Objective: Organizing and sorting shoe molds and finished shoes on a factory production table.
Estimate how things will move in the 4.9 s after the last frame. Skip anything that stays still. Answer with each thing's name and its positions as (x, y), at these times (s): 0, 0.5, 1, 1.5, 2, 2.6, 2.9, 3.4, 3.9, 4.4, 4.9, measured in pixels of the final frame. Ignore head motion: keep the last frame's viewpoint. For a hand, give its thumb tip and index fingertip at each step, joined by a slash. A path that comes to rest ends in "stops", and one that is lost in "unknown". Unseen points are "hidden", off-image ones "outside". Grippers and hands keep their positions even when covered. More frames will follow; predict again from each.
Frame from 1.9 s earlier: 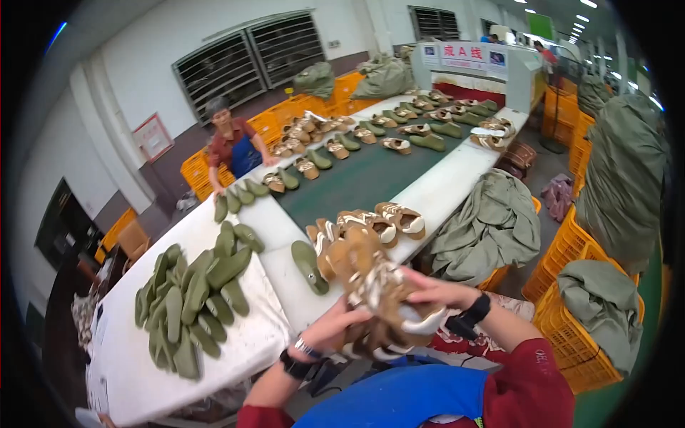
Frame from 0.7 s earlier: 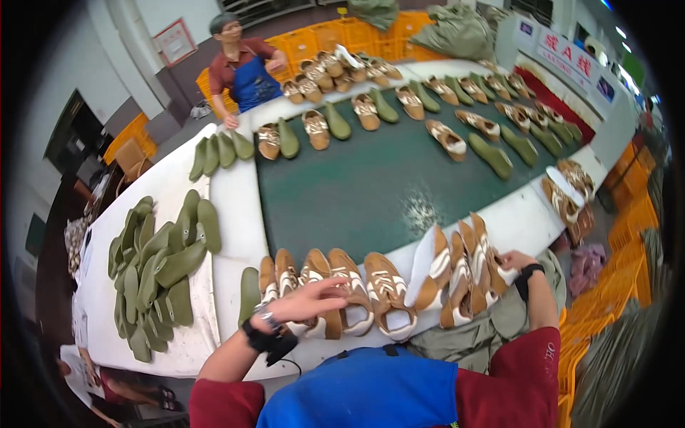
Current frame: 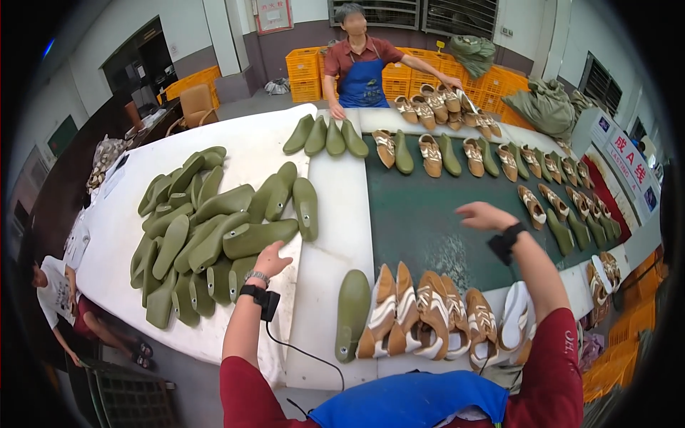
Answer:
tan sneaker with white stripes: (532, 319) (532, 319) (532, 319) (532, 319) (532, 319) (532, 319) (532, 319) (532, 319) (536, 323) (560, 260) (503, 205)
green shoe mold: (306, 208) (308, 197) (336, 215) (496, 230) (556, 245) (536, 231) (541, 231) stops
green shoe mold: (278, 195) (285, 184) (313, 206) (413, 217) (472, 215) (475, 218) (486, 226) (497, 227) stops
left hand: (291, 259)/(281, 242) (290, 211)/(287, 188) (307, 206)/(299, 201) (400, 207)/(405, 210) (466, 209)/(453, 204) (468, 231)/(460, 213) (478, 243)/(472, 223) (476, 257)/(487, 231) (495, 354)/(517, 335) (496, 341)/(514, 323) (444, 326)/(444, 300)
right hand: (465, 225)/(457, 212) (303, 228)/(300, 218) (333, 221)/(333, 216) (514, 222)/(510, 222) (562, 244)/(562, 242) (539, 255)/(538, 249) (550, 254)/(545, 240) (564, 327)/(562, 318) (547, 349)/(537, 350) (563, 278)/(563, 278) (505, 219)/(504, 216)

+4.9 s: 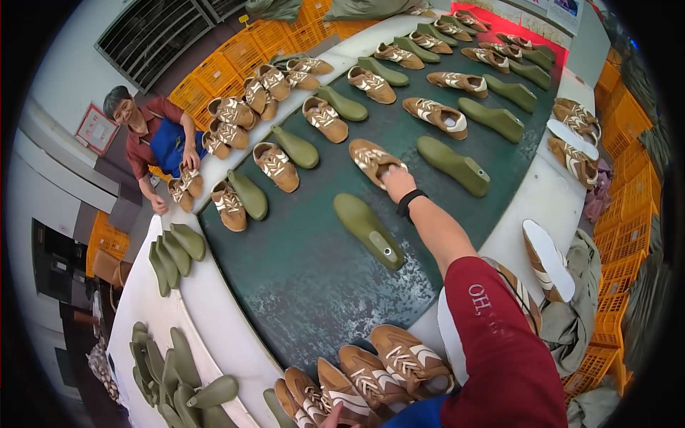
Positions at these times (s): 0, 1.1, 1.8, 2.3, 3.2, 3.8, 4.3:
tan sneaker with white stripes: (516, 294) (506, 288) (306, 220) (326, 206) stops
green shoe mold: (213, 393) (213, 393) (213, 393) (213, 393) (263, 289) (316, 249) (337, 262)
left hand: (353, 427)/(337, 403) outside outside (201, 393)/(195, 383) (291, 331)/(281, 329) outside outside
right hand: (389, 181)/(385, 177) (521, 316)/(519, 307) (326, 240)/(325, 235) (365, 380)/(352, 372) (263, 320)/(281, 278) (333, 268)/(338, 257) (290, 385)/(286, 374)

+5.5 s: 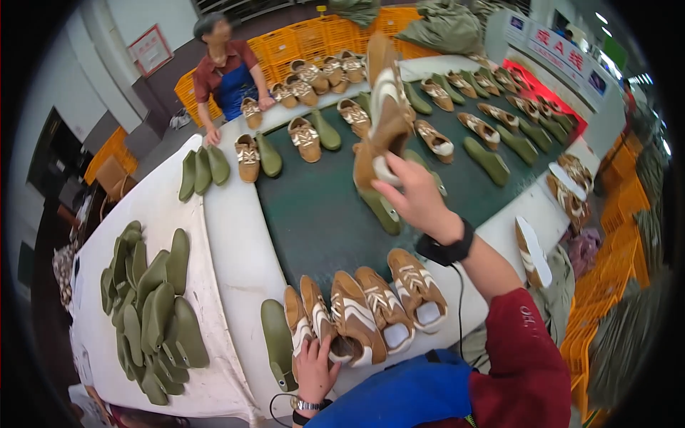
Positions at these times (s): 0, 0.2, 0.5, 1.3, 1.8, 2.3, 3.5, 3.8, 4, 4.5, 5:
tan sneaker with white stripes: (385, 112) (336, 143) (337, 182) (359, 176) stops
tan sneaker with marked white sole: (417, 289) (417, 289) (417, 289) (417, 289) (417, 289) (417, 289) (417, 289) (407, 285) (392, 295) (418, 317) (396, 331)
green shoe mold: (189, 333) (189, 333) (189, 333) (195, 316) (208, 330) (280, 227) (331, 237) stops
left hand: (338, 365)/(328, 339) (340, 365)/(331, 342) (339, 368)/(328, 342) (203, 337)/(179, 320) (212, 346)/(204, 343) (274, 235)/(258, 223) (317, 376)/(308, 347) (334, 377)/(329, 355) (357, 353)/(335, 322) (328, 314)/(336, 291) (344, 320)/(349, 310)
right hand: (379, 186)/(384, 159) (338, 183)/(337, 176) (343, 208)/(338, 193) (446, 412)/(447, 409) (441, 404)/(448, 401) (434, 409)/(442, 407) (431, 304)/(443, 284) (427, 300)/(425, 292) (424, 323)/(415, 316) (430, 370)/(421, 357) (453, 306)/(431, 315)

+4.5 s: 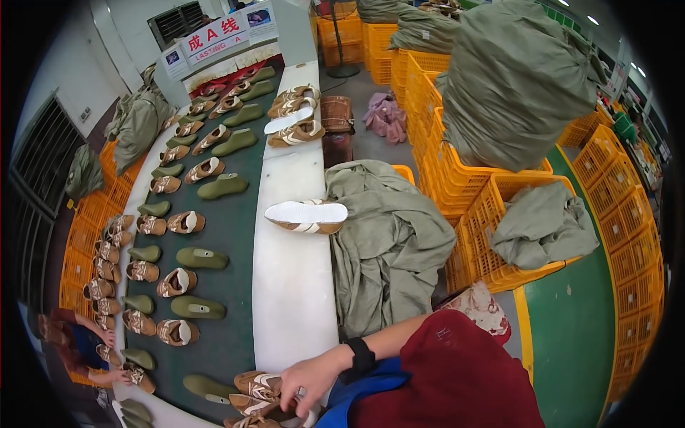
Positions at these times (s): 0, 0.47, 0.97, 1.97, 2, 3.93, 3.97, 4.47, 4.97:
tan sneaker with white stripes: (306, 216) (306, 216) (306, 216) (306, 216) (306, 216) (306, 229) (303, 239) (254, 319) (269, 316)
tan sneaker with marked white sole: (268, 387) (285, 400) (266, 417) (181, 393) stops
right hand: (303, 415)/(293, 411) (275, 355)/(276, 373) (250, 388)/(250, 397) (206, 385)/(201, 382) (211, 376)/(206, 373) (325, 229)/(333, 213) (322, 238)/(328, 221) (290, 329)/(269, 317) (308, 332)/(293, 330)

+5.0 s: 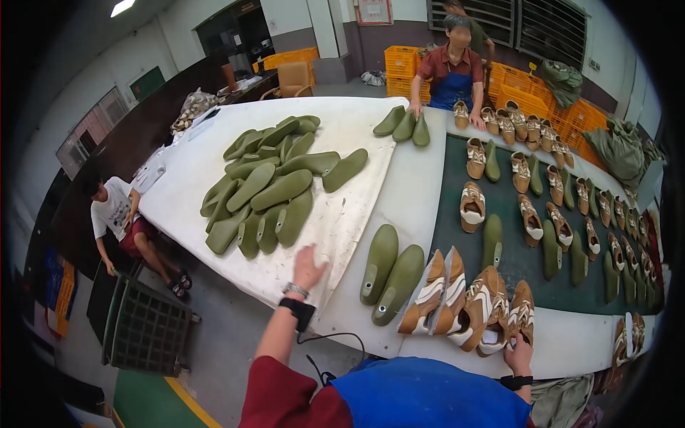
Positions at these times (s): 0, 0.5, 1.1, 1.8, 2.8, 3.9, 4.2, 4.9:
tan sneaker with white stripes: (520, 316) (528, 330) (525, 326) (527, 345) (519, 362) (515, 359) (515, 355) (513, 354)
green shoe mold: (294, 217) (296, 217) (354, 259) stops
green shoe mold: (271, 228) (275, 218) (328, 249) (331, 260) stops
green shoe mold: (281, 189) (281, 189) (281, 189) (295, 196) (405, 107) stops
green shoe mold: (345, 170) (345, 170) (345, 170) (345, 170) (349, 164) (350, 193) (350, 193) (369, 185)
green shoe mold: (308, 164) (308, 164) (308, 164) (308, 164) (308, 164) (333, 152) (325, 187) (351, 175)
left hand: (326, 263)/(314, 244) (289, 229)/(273, 226) (343, 281)/(326, 276) (277, 216)/(267, 200) (352, 170)/(345, 162) (335, 163)/(340, 142) (303, 190)/(297, 183) (365, 204)/(367, 191)
right hand: (507, 350)/(514, 338) (509, 361)/(519, 350) (503, 356)/(512, 346) (506, 366)/(519, 358) (494, 383)/(509, 376) (490, 380)/(506, 372) (488, 374)/(502, 369) (484, 371)/(498, 368)

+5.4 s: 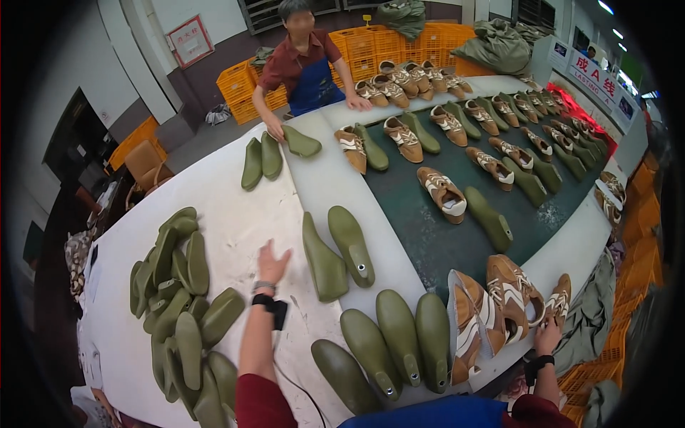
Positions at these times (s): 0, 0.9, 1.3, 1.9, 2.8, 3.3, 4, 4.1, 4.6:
tan sneaker with white stripes: (557, 304) (564, 304) (561, 302) (567, 302) (570, 302) (566, 301) (600, 296) (596, 265) (294, 299)
green shoe mold: (221, 316) (228, 270) (300, 277) (313, 264) stops
green shoe mold: (188, 349) (188, 349) (188, 349) (205, 335) (267, 206) stops
green shoe mold: hidden hidden hidden (196, 311) (198, 327) (217, 315) (297, 290) (301, 287) hidden
left hand: (295, 255)/(275, 241) (234, 275)/(210, 263) (310, 286)/(291, 266) (220, 341)/(197, 316) (210, 303)/(200, 300) (225, 331)/(207, 321) (305, 291)/(283, 279) (311, 291)/(288, 278) (291, 319)/(304, 305)
right hand: (542, 331)/(550, 322) (550, 330)/(557, 314) (547, 327)/(553, 315) (554, 325)/(562, 310) (556, 327)/(564, 311) (552, 325)/(561, 309) (593, 302)/(600, 294) (591, 278)/(597, 267) (327, 315)/(319, 303)

